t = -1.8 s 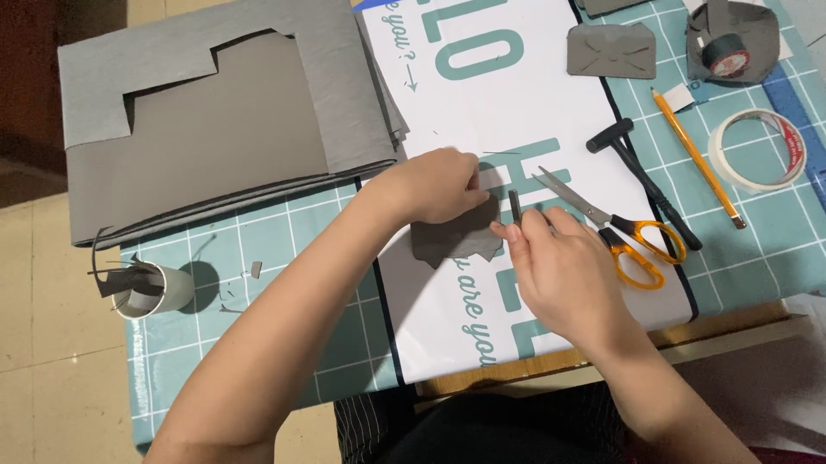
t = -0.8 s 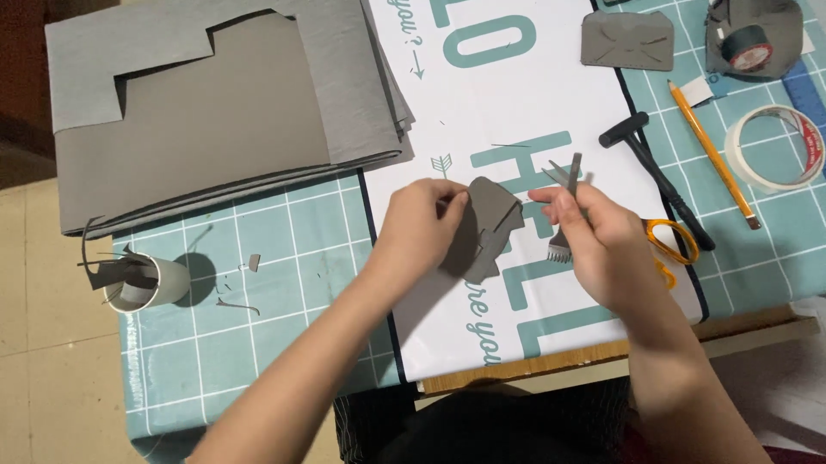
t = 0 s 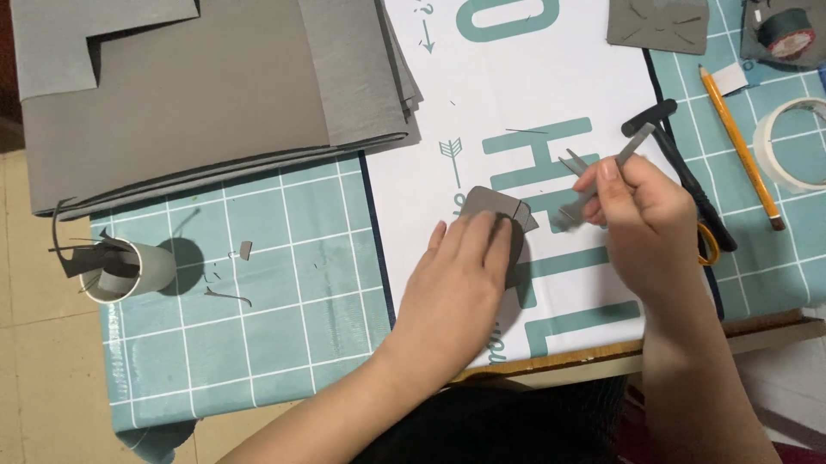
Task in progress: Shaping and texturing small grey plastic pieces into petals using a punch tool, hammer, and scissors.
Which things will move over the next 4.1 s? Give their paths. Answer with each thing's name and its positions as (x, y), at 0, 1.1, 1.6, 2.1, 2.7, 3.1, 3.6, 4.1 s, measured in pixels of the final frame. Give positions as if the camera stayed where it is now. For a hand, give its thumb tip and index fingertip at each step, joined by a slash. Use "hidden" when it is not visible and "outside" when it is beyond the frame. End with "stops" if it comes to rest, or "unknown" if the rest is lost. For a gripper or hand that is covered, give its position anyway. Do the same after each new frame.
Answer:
metal pronged punch tool: (607, 177) (535, 133) (513, 147) stops
left hand: (479, 267)/(499, 226) (515, 276)/(504, 221) stops
right hand: (608, 166)/(581, 193) (516, 138)/(515, 144) (495, 156)/(500, 157) stops

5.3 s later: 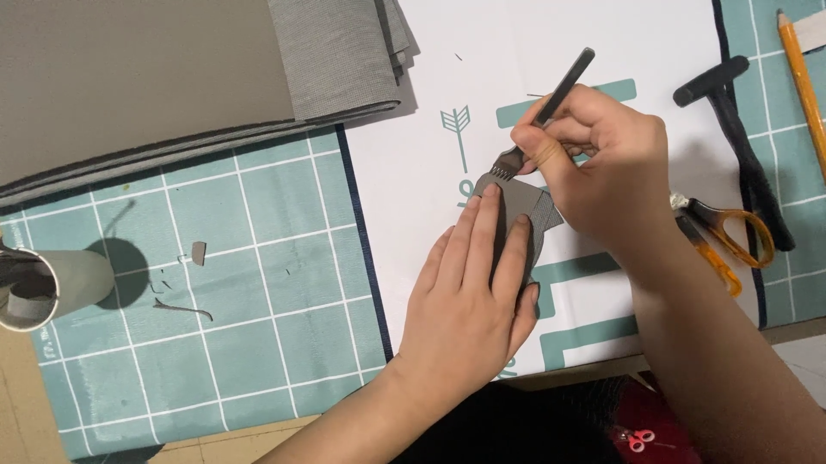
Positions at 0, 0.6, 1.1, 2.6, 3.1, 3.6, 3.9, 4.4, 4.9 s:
metal pronged punch tool: (543, 115) (545, 115) (539, 116) (535, 107) (534, 106) (533, 106) (534, 106) (536, 109) (530, 133)
right hand: (522, 127)/(521, 133) (521, 129)/(524, 133) (514, 129)/(520, 132) (517, 119)/(520, 124) (514, 119)/(519, 128) (512, 119)/(519, 126) (511, 121)/(523, 131) (505, 127)/(518, 129) (497, 148)/(513, 155)

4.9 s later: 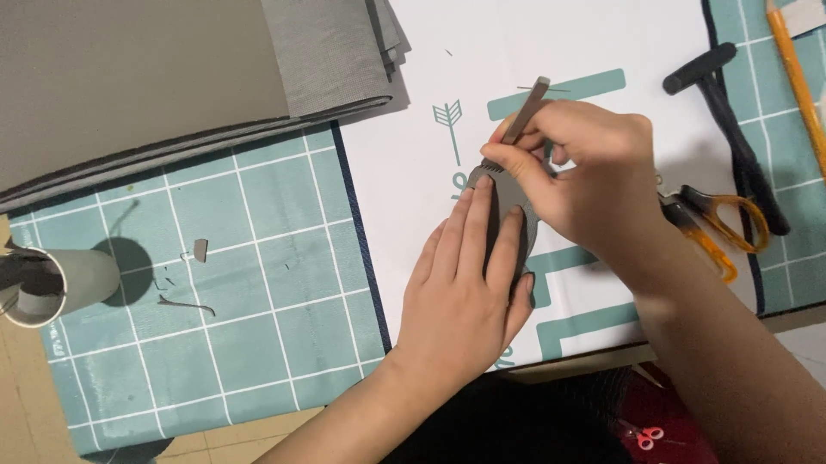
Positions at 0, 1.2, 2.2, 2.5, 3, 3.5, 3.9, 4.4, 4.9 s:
small grey notched piece: (503, 206) (503, 206) (489, 234) stops
metal pronged punch tool: (516, 125) (521, 142) (518, 138) stops
left hand: (529, 272)/(514, 212) (524, 155)/(523, 144) (529, 151)/(535, 134) (527, 150)/(532, 132) stops
right hand: (486, 141)/(501, 148) (751, 132)/(769, 127) (525, 231)/(522, 207) (524, 229)/(521, 204) (534, 195)/(539, 174) (533, 182)/(540, 177) (532, 181)/(543, 180) (528, 184)/(544, 174) (528, 195)/(535, 172)

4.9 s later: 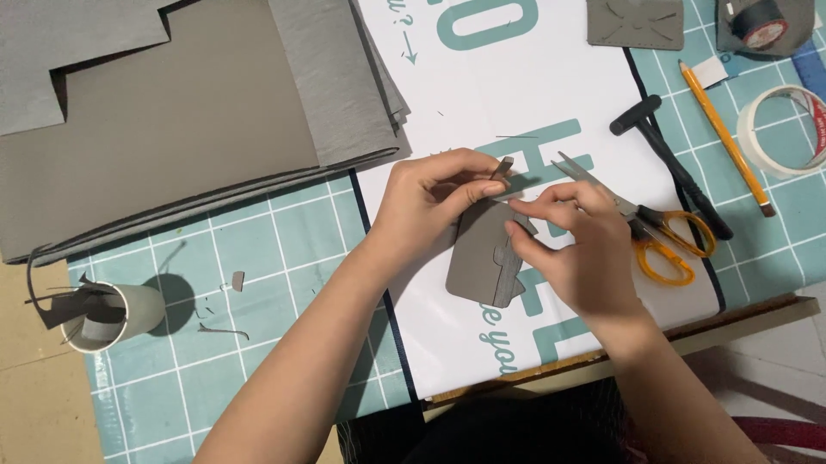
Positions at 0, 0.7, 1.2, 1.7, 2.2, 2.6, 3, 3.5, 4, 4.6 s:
small black hammer: (667, 159) (667, 159) (667, 159) (667, 159) (667, 159) (685, 157) (598, 186) (629, 186) (608, 188) (705, 193)
left hand: (504, 187)/(509, 169) (498, 185)/(499, 180) (495, 183)/(498, 177) (496, 183)/(500, 179) (497, 188)/(501, 174) (498, 186)/(502, 175) (498, 188)/(503, 179) (501, 190)/(501, 183) (502, 193)/(505, 182) (497, 197)/(500, 186)
right hand: (512, 221)/(516, 201) (469, 282)/(478, 239) (469, 282)/(478, 239) (467, 283)/(480, 240) (673, 175)/(702, 166) (730, 196)/(713, 193) (642, 246)/(632, 203) (646, 246)/(636, 199) (669, 238)/(660, 208) (664, 244)/(660, 224)

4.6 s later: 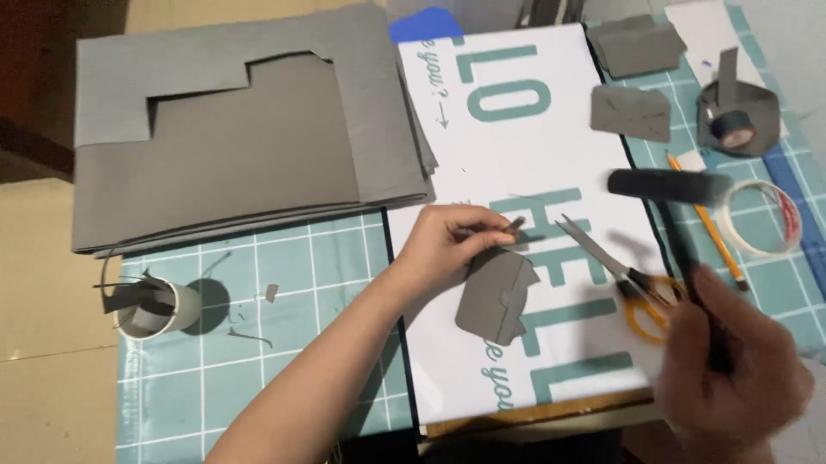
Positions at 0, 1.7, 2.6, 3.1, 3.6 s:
small black hammer: (683, 251) (564, 258) (642, 247) (660, 249) (651, 252)
right hand: (652, 292)/(649, 274) (618, 306)/(607, 278) (667, 304)/(672, 276) (673, 311)/(683, 270) (674, 312)/(680, 280)

